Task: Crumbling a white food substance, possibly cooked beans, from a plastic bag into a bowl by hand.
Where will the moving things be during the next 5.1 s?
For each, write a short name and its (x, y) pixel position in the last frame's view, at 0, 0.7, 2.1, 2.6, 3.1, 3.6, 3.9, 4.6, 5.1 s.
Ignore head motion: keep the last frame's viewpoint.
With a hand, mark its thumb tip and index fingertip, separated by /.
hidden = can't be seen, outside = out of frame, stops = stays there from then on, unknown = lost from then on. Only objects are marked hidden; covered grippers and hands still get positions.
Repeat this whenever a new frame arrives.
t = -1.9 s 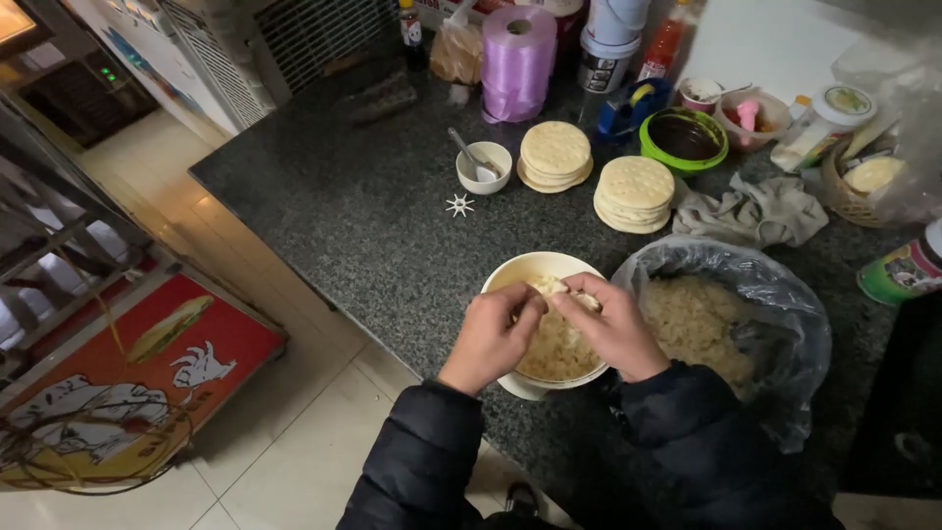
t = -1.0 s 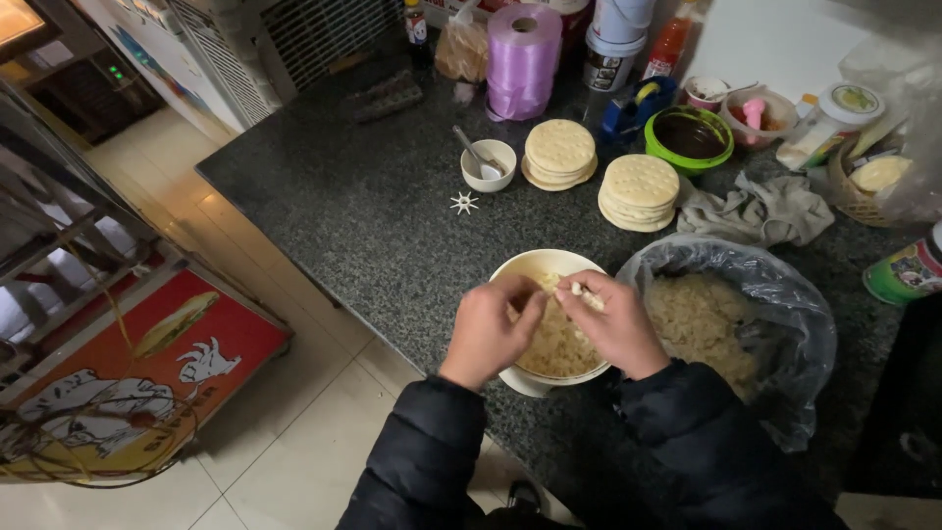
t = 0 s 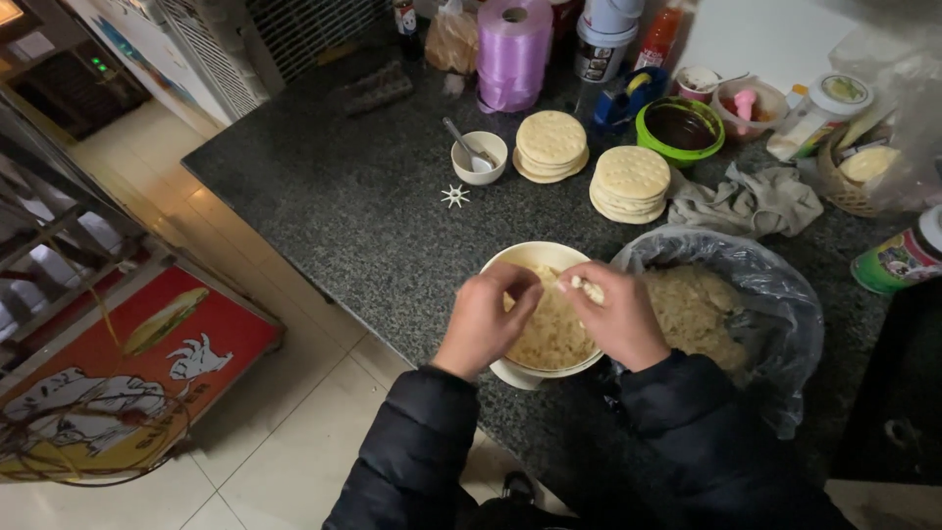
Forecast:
white chunk of cooked food (chicken): (587, 289) (577, 295) (591, 287) (592, 288) (580, 296) (579, 292) (593, 289) (571, 286) (563, 292)
left hand: (540, 289)/(539, 286) (537, 295)/(534, 278) (524, 286)/(524, 284) (515, 284)/(515, 281) (544, 294)/(543, 290) (533, 287)/(536, 287) (528, 285)/(527, 287) (504, 279)/(506, 286) (532, 284)/(533, 284)

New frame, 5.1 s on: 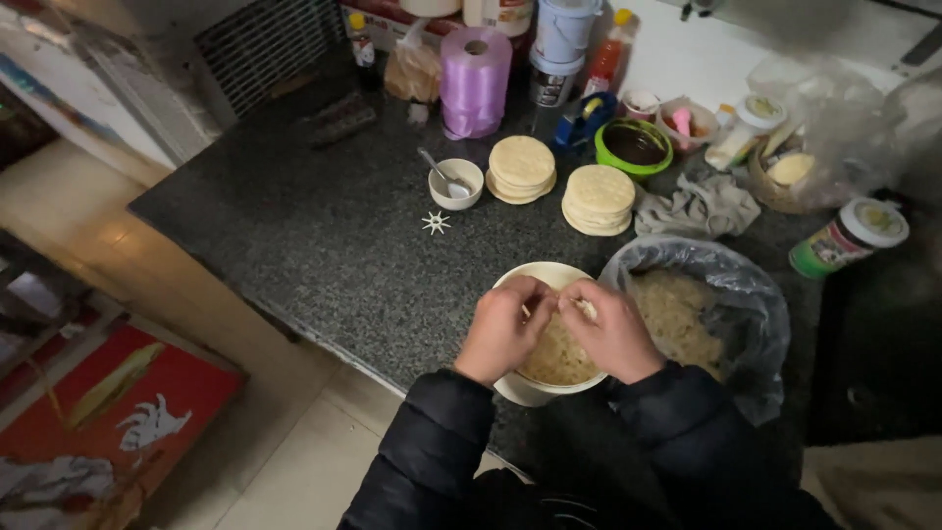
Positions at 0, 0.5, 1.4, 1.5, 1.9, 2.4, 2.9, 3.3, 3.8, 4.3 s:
left hand: (553, 302)/(552, 301) (539, 310)/(538, 306) (560, 312)/(555, 310) (559, 314)/(556, 310) (560, 306)/(559, 304) (550, 300)/(547, 301) (547, 304)/(546, 302) (539, 324)/(531, 320) (556, 308)/(556, 302) (532, 297)/(535, 298)
right hand: (558, 304)/(557, 298) (569, 299)/(565, 300) (560, 310)/(554, 303) (561, 308)/(554, 307) (563, 308)/(561, 304) (573, 302)/(570, 299) (569, 304)/(566, 297) (574, 299)/(576, 295) (560, 310)/(559, 304) (578, 299)/(572, 300)

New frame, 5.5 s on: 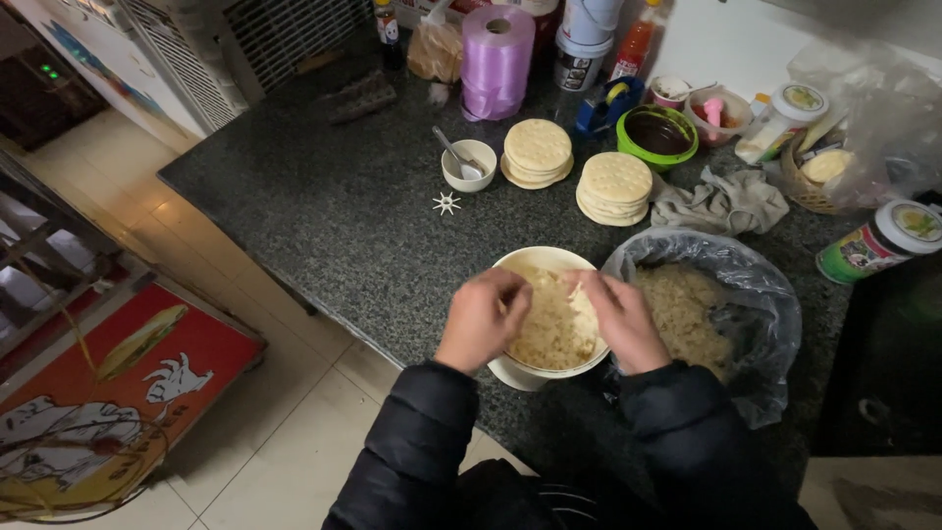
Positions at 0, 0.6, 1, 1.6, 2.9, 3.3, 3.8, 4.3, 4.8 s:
left hand: (530, 290)/(530, 291) (548, 299)/(549, 291) (549, 304)/(547, 299) (545, 300)/(546, 288) (550, 311)/(556, 285) (533, 294)/(536, 285) (544, 296)/(546, 281) (551, 289)/(551, 288) (543, 288)/(541, 284)
right hand: (582, 266)/(562, 275) (556, 300)/(549, 269) (555, 298)/(551, 292) (563, 292)/(561, 292) (558, 287)/(554, 276) (574, 306)/(563, 262) (576, 286)/(571, 261) (554, 294)/(551, 277) (563, 290)/(562, 274)

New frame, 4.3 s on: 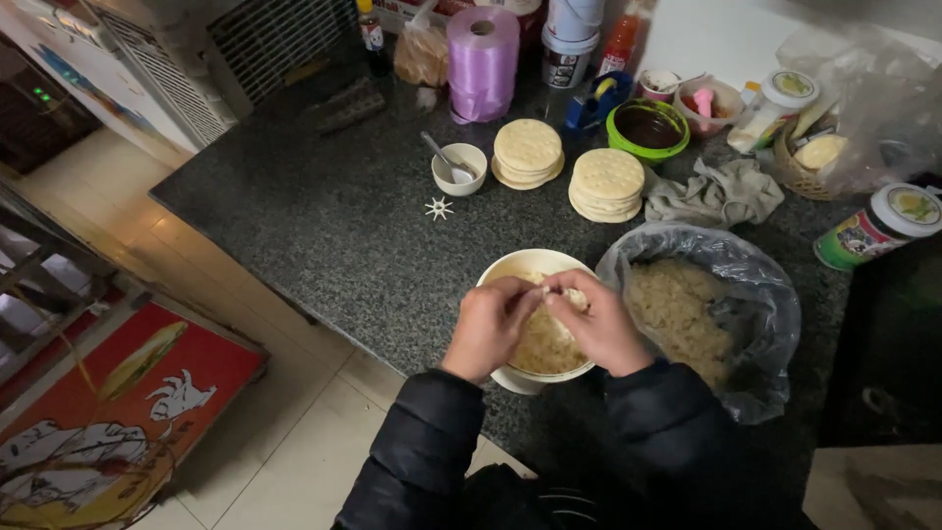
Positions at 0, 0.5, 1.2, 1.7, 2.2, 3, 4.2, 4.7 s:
left hand: (543, 293)/(544, 291) (535, 292)/(534, 288) (555, 310)/(549, 284) (546, 299)/(546, 287) (541, 306)/(542, 275) (537, 298)/(543, 279) (535, 294)/(533, 296) (553, 308)/(546, 285)
right hand: (547, 297)/(544, 280) (556, 292)/(554, 276) (555, 308)/(549, 267) (551, 292)/(549, 278) (564, 308)/(554, 262) (564, 293)/(558, 279) (546, 293)/(543, 290) (566, 297)/(544, 259)

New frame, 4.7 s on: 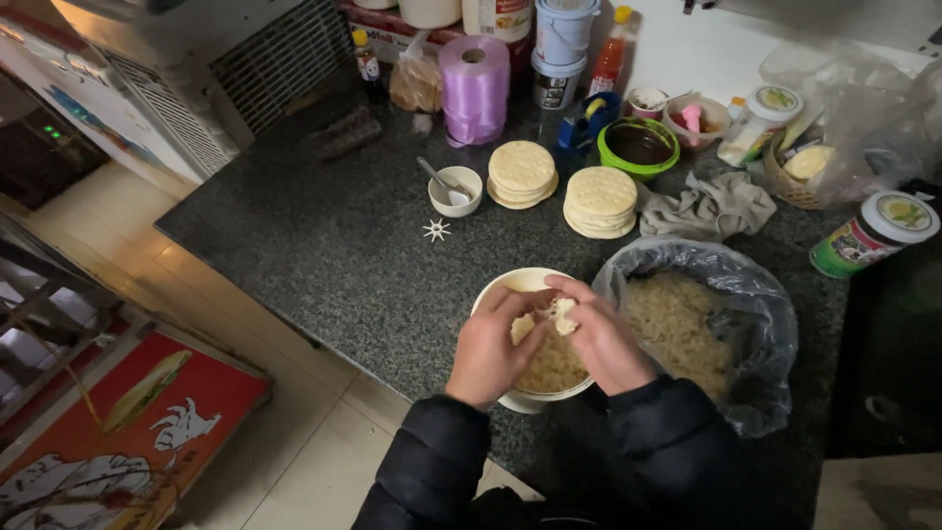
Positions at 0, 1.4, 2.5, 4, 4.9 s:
left hand: (549, 324)/(541, 303) (524, 307)/(525, 302) (526, 312)/(529, 309) (522, 311)/(523, 304) (520, 312)/(520, 310)
right hand: (562, 313)/(539, 277) (554, 314)/(549, 297) (543, 310)/(541, 296) (559, 312)/(551, 290) (559, 311)/(557, 306)

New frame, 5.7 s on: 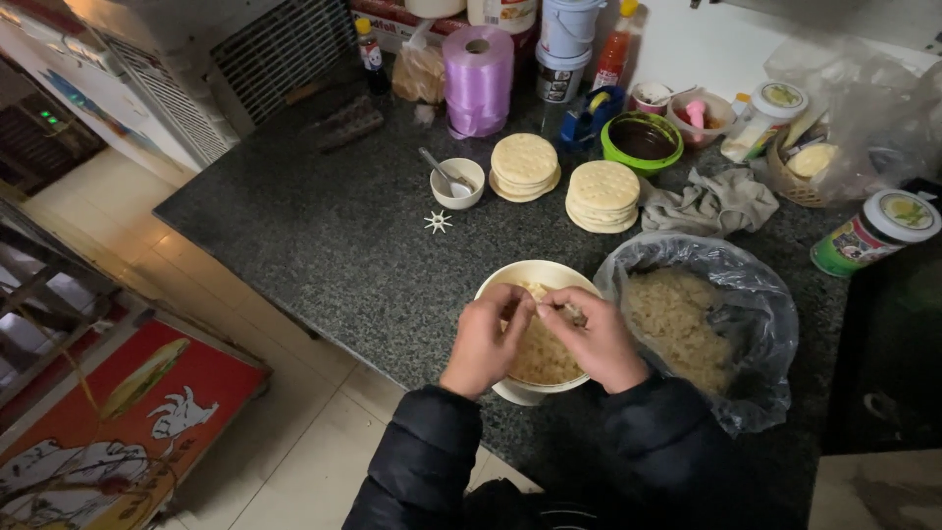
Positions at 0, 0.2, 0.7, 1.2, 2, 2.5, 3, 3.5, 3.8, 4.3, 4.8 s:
left hand: (531, 301)/(532, 304) (522, 299)/(525, 300) (530, 299)/(531, 303) (527, 301)/(521, 304) (529, 301)/(529, 298) (531, 317)/(532, 301) (526, 304)/(526, 305) (549, 315)/(545, 310) (529, 304)/(532, 296) stops
right hand: (542, 309)/(541, 300) (552, 306)/(552, 298) (542, 308)/(542, 308) (563, 302)/(545, 283) (571, 300)/(558, 285) (564, 310)/(563, 300) (564, 306)/(563, 297) (554, 312)/(546, 283) (571, 307)/(554, 286) (560, 309)/(550, 297) (561, 310)/(563, 298)

